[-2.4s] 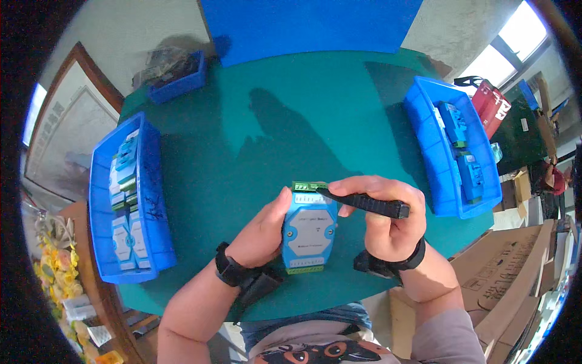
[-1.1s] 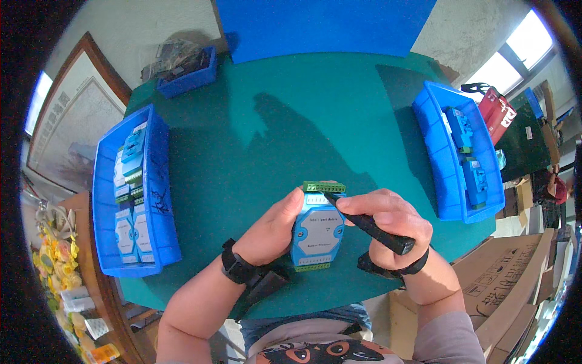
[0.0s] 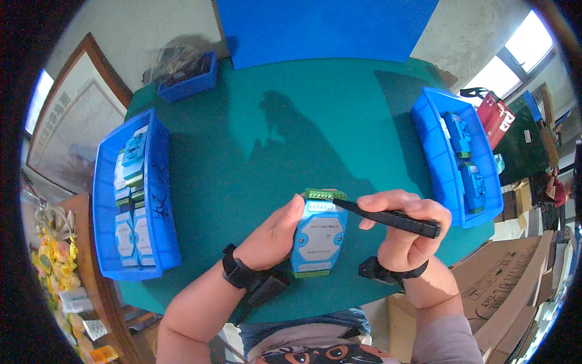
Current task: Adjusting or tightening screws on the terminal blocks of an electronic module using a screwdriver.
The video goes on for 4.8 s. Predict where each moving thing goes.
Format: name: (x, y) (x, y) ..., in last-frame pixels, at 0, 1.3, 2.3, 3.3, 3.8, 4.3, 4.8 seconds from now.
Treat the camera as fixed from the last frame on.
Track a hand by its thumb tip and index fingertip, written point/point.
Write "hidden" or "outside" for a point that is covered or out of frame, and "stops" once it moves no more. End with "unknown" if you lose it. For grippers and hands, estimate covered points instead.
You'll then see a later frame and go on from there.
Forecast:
black screwdriver: (386, 217) (366, 241) (367, 218) (408, 217) (407, 200) (403, 200) (397, 207)
left hand: (299, 193)/(333, 207) (333, 238)/(335, 194) (334, 237)/(337, 193) (325, 224)/(333, 193) (275, 182)/(323, 182) (278, 181)/(325, 183) (286, 187)/(332, 192)
right hand: (393, 228)/(404, 210) (358, 256)/(365, 246) (375, 237)/(385, 207) (434, 232)/(449, 199) (433, 217)/(442, 183) (429, 216)/(437, 183) (417, 223)/(424, 193)

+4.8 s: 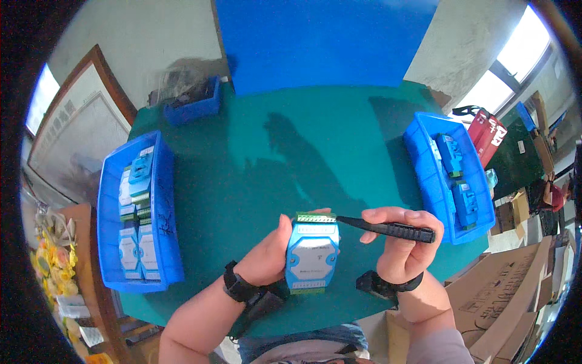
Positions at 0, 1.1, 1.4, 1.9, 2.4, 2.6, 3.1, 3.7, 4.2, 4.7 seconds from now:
black screwdriver: (384, 228) (356, 245) (355, 246) (362, 252) (363, 241) (362, 241) (366, 237) (374, 231) (381, 227) (377, 236)
left hand: (285, 210)/(327, 215) (292, 212)/(332, 216) (293, 211)/(333, 218) (289, 208)/(330, 216) (287, 208)/(329, 215) (286, 207)/(329, 214) (281, 205)/(327, 213) (275, 204)/(321, 209) (272, 201)/(319, 205) (282, 204)/(324, 215)
right hand: (402, 242)/(409, 216) (358, 260)/(373, 240) (351, 260)/(368, 242) (364, 263)/(378, 250) (377, 256)/(381, 235) (375, 259)/(380, 234) (381, 255)/(387, 229) (387, 249)/(394, 221) (399, 244)/(407, 212) (390, 249)/(402, 227)

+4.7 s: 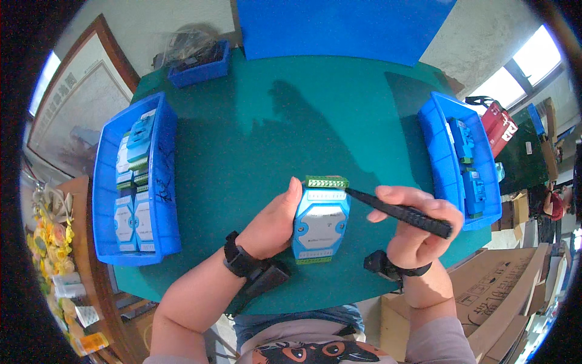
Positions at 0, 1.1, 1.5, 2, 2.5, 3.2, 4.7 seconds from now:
black screwdriver: (397, 211) (379, 213) (380, 210) (386, 213) (378, 214) (377, 214) (375, 226)
left hand: (291, 172)/(333, 187) (302, 179)/(337, 193) (304, 182)/(338, 192) (299, 178)/(338, 193) (304, 181)/(341, 193) (306, 180)/(342, 195) (310, 185)/(344, 192)
right hand: (409, 226)/(424, 203) (379, 232)/(392, 206) (378, 223)/(393, 202) (401, 235)/(411, 205) (379, 234)/(393, 209) (369, 228)/(387, 207) (362, 249)/(385, 218)

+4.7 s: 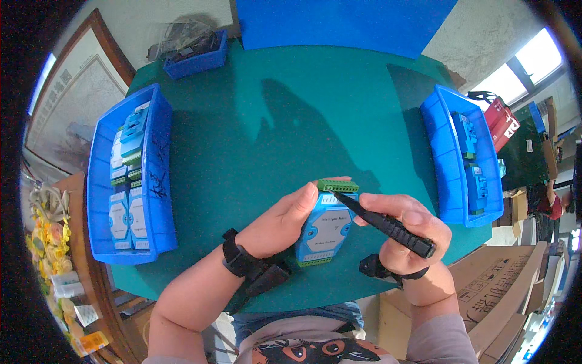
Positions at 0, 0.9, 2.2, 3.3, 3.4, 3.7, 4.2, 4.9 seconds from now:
blue and grey electronic module with green terminals: (326, 227) (325, 227) (316, 218) (318, 221) stops
black screwdriver: (380, 222) (381, 221) (406, 197) (391, 201) stops
left hand: (311, 177)/(346, 185) (307, 178)/(343, 188) (287, 165)/(338, 184) (290, 167)/(334, 186) (290, 167)/(334, 186) (289, 167)/(333, 188) stops
right hand: (365, 246)/(392, 215) (375, 236)/(390, 213) (418, 211)/(418, 177) (383, 210)/(384, 184) (382, 211)/(384, 184) (382, 206)/(385, 185) stops

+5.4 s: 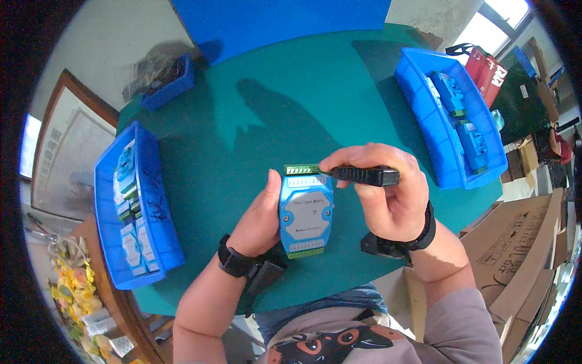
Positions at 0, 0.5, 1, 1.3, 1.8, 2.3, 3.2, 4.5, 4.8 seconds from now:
black screwdriver: (358, 175) (364, 169) (366, 159) (365, 162) (364, 164) (362, 170) (362, 163) stops
right hand: (347, 182)/(343, 163) (371, 179)/(362, 153) (380, 169)/(374, 135) (375, 170)/(366, 137) (361, 174)/(356, 146) (367, 178)/(349, 147) (360, 170)/(354, 149) (359, 173)/(353, 151) (364, 169)/(355, 148)

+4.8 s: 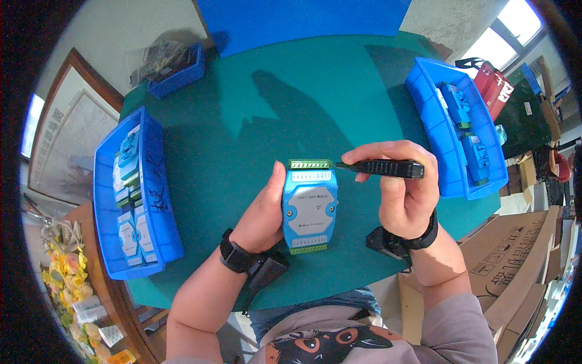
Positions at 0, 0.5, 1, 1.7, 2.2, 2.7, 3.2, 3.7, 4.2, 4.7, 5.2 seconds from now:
black screwdriver: (378, 167) (378, 154) (377, 146) (380, 154) (383, 163) (392, 174) (388, 173) stops
left hand: (273, 160)/(323, 173) (282, 161)/(328, 176) (282, 161)/(326, 176) (283, 163)/(327, 177) (283, 164)/(326, 178) (283, 165)/(325, 178) (283, 167)/(324, 180) stops
right hand: (379, 173)/(372, 151) (389, 158)/(384, 123) (394, 146)/(382, 124) (402, 154)/(384, 132) (402, 165)/(389, 143) (420, 187)/(402, 159) (409, 179)/(383, 158) (407, 173)/(384, 155) (406, 175)/(382, 158) (400, 175)/(380, 157) (398, 173)/(378, 159)

